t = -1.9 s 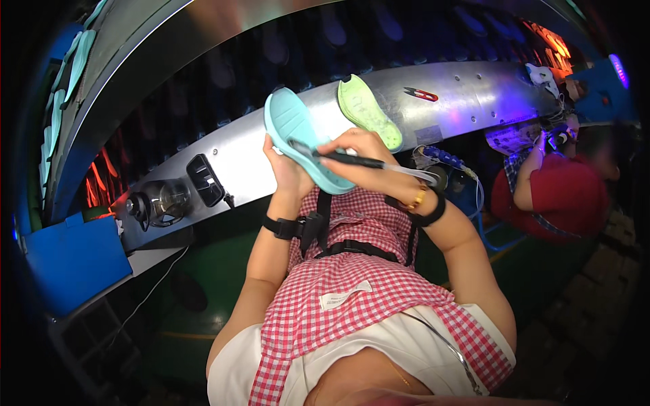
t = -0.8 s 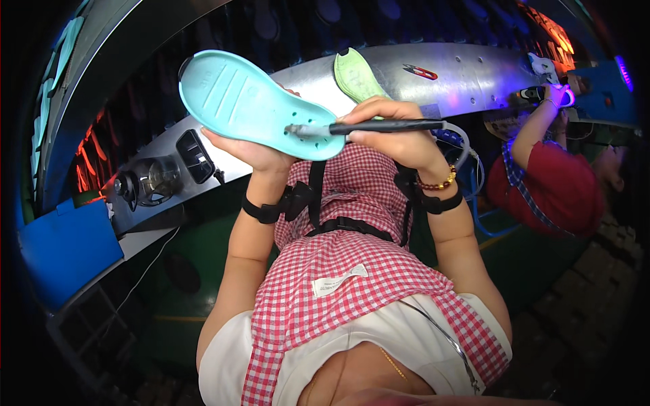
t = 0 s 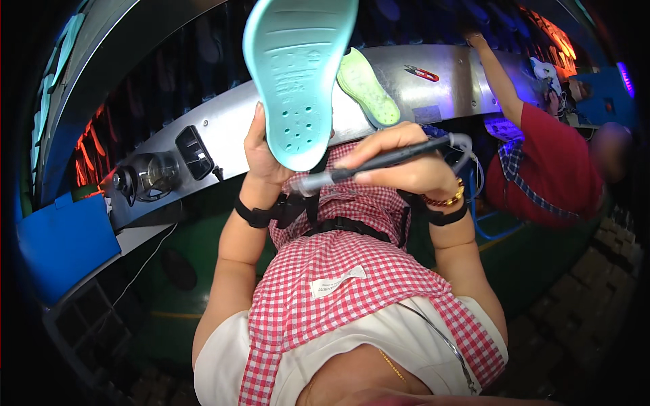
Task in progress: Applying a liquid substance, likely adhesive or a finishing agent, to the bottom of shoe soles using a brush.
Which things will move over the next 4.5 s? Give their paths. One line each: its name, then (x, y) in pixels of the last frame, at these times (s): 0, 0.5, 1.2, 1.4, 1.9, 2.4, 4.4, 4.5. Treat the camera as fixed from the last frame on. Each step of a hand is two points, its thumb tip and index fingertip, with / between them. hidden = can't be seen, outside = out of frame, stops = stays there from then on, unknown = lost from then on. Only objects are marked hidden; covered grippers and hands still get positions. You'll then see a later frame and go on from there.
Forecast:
black-handled glue brush with tube: (368, 165) (380, 178) (395, 152) (391, 192) (355, 177) (371, 145) (372, 177) (379, 183)
turquoise shoe sole: (299, 76) (349, 135) (314, 137) (295, 137) (285, 121) (272, 120) (343, 123) (341, 126)
left hand: (259, 102)/(307, 84) (311, 123)/(336, 126) (237, 138)/(276, 131) (215, 126)/(264, 110) (226, 114)/(281, 87) (204, 118)/(255, 79) (302, 106)/(325, 101) (303, 108)/(327, 103)
right hand: (358, 179)/(347, 164) (378, 191)/(364, 185) (387, 170)/(381, 156) (386, 204)/(378, 190) (347, 178)/(340, 166) (357, 156)/(352, 138) (373, 187)/(357, 179) (375, 190)/(359, 183)

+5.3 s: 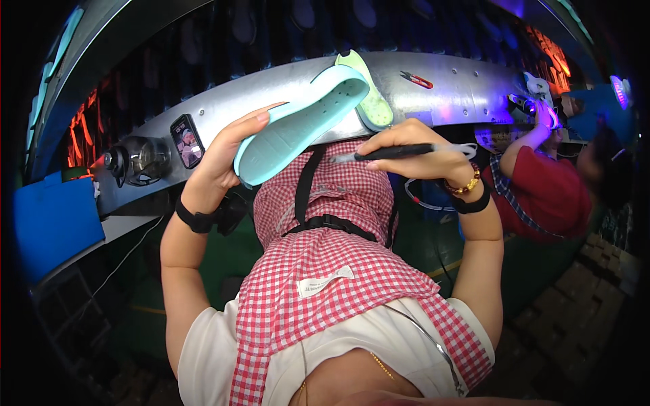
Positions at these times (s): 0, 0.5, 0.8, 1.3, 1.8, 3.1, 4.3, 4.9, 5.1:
black-handled glue brush with tube: (384, 153) (341, 136) (363, 101) (386, 102) (384, 117) (391, 102) (397, 124) (407, 123) (404, 116)
turquoise shoe sole: (302, 124) (311, 108) (303, 122) (163, 52) hidden hidden hidden hidden hidden
left hand: (273, 114)/(294, 107) (271, 113)/(297, 105) (276, 125)/(300, 122) (95, 109)/(137, 54) unknown
right hand: (372, 163)/(360, 152) (336, 139)/(328, 131) (357, 101)/(356, 90) (399, 110)/(386, 94) (395, 118)/(385, 106) (396, 106)/(389, 97) (405, 125)/(397, 118) (410, 126)/(408, 115) (408, 120)/(407, 109)

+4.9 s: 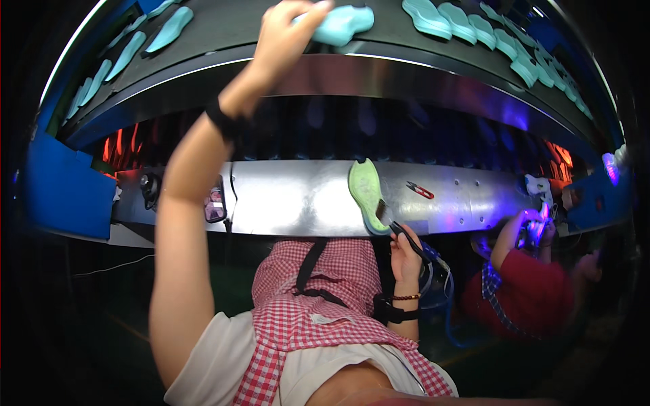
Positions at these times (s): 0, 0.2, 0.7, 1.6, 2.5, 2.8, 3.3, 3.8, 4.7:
black-handled glue brush with tube: (400, 231) (398, 226) (373, 219) (345, 244) (345, 258) (345, 267) (346, 255) (353, 236) (359, 229)
turquoise shoe sole: (335, 24) (305, 66) (315, 211) (298, 207) (295, 201) (284, 198) (271, 188) (273, 188) (282, 184)
left hand: (317, 16)/(311, 11) (263, 108)/(275, 96) (286, 191)/(331, 198) (264, 187)/(307, 183) (256, 185)/(304, 176) (241, 185)/(293, 170) (224, 183)/(281, 160) (225, 184)/(280, 160) (235, 174)/(291, 154)
right hand: (402, 235)/(403, 225) (400, 229)/(402, 220) (374, 223)/(373, 210) (333, 247)/(329, 235) (338, 259)/(332, 246) (336, 261)/(331, 247) (339, 257)/(335, 245) (337, 253)/(334, 242) (346, 233)/(343, 223)

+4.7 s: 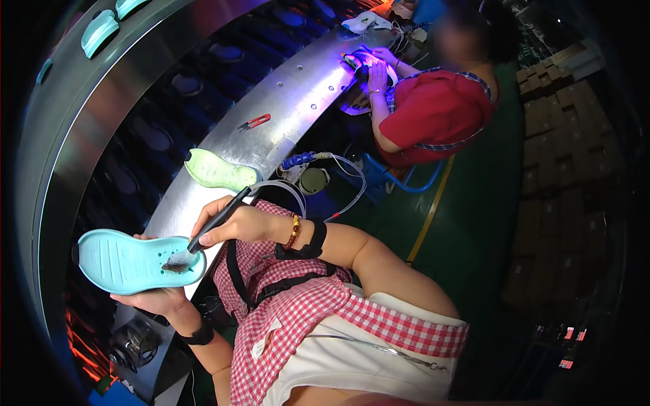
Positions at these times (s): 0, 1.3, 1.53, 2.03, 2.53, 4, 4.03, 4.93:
black-handled glue brush with tube: (210, 225) (231, 241) (243, 243) (247, 243) (209, 245) (212, 258) (206, 254) (232, 264)
turquoise shoe sole: (139, 262) (206, 226) (206, 238) (178, 246) (177, 244) (138, 246) (139, 245) (194, 242)
left hand: (114, 296)/(120, 237) (173, 241)/(194, 232) (170, 251)/(193, 241) (132, 272)/(159, 251) (139, 264)/(161, 219) (134, 283)/(136, 241) (134, 281)/(135, 241) (162, 251)/(182, 236)
right hand: (203, 241)/(197, 236) (235, 258)/(220, 256) (243, 255)/(230, 255) (251, 260)/(235, 256) (210, 250)/(199, 243) (205, 264)/(195, 259) (205, 262)/(194, 256) (232, 273)/(218, 277)

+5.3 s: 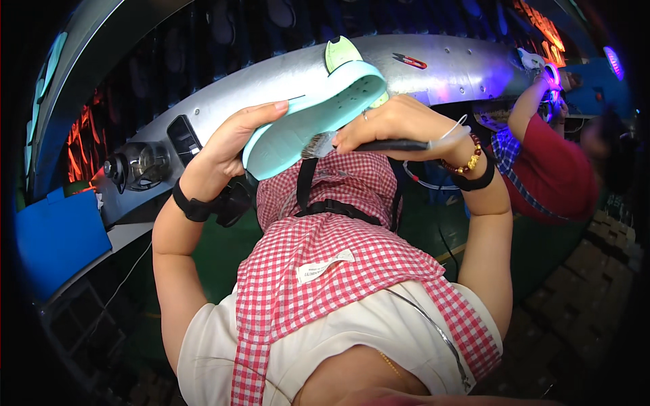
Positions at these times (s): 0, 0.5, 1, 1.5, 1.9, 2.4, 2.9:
black-handled glue brush with tube: (366, 145) (346, 125) (323, 94) (327, 125) (342, 72) (297, 100) (351, 101)
turquoise shoe sole: (313, 120) (309, 109) (304, 97) (288, 91) (286, 97) (283, 104) (245, 93)
left hand: (283, 103)/(302, 108) (282, 101)/(301, 104) (285, 98)/(299, 99) (254, 96)/(288, 89) (255, 101)/(287, 95) (266, 101)/(288, 95) (203, 109)/(228, 86)
right hand: (371, 154)/(355, 146) (341, 140)/(330, 132) (306, 100)/(308, 105) (321, 135)/(312, 122) (331, 78)/(326, 67) (287, 116)/(293, 89) (399, 100)/(364, 87)

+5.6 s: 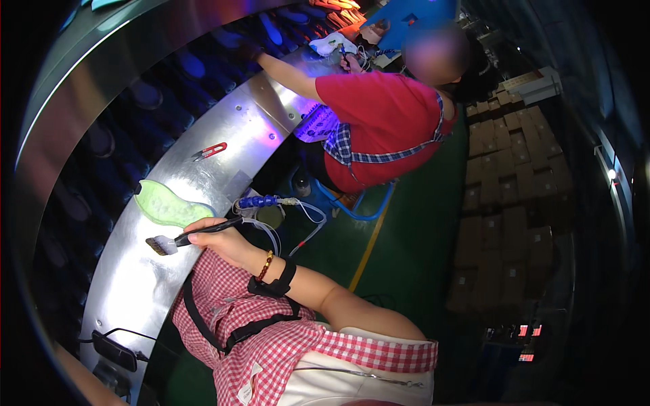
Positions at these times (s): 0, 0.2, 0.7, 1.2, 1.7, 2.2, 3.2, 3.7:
black-handled glue brush with tube: (194, 235) (197, 233) (196, 217) (148, 257) (183, 303) (178, 321) (181, 312) (197, 337)
turquoise shoe sole: hidden hidden (114, 325) (158, 295) (136, 305) (129, 311) (110, 339) (132, 291)
right hand: (194, 240)/(186, 233) (196, 237)/(189, 229) (198, 218)/(190, 210) (146, 263)/(138, 253) (189, 317)/(176, 311) (183, 328)/(167, 324) (185, 315)/(170, 310) (206, 344)/(188, 345)

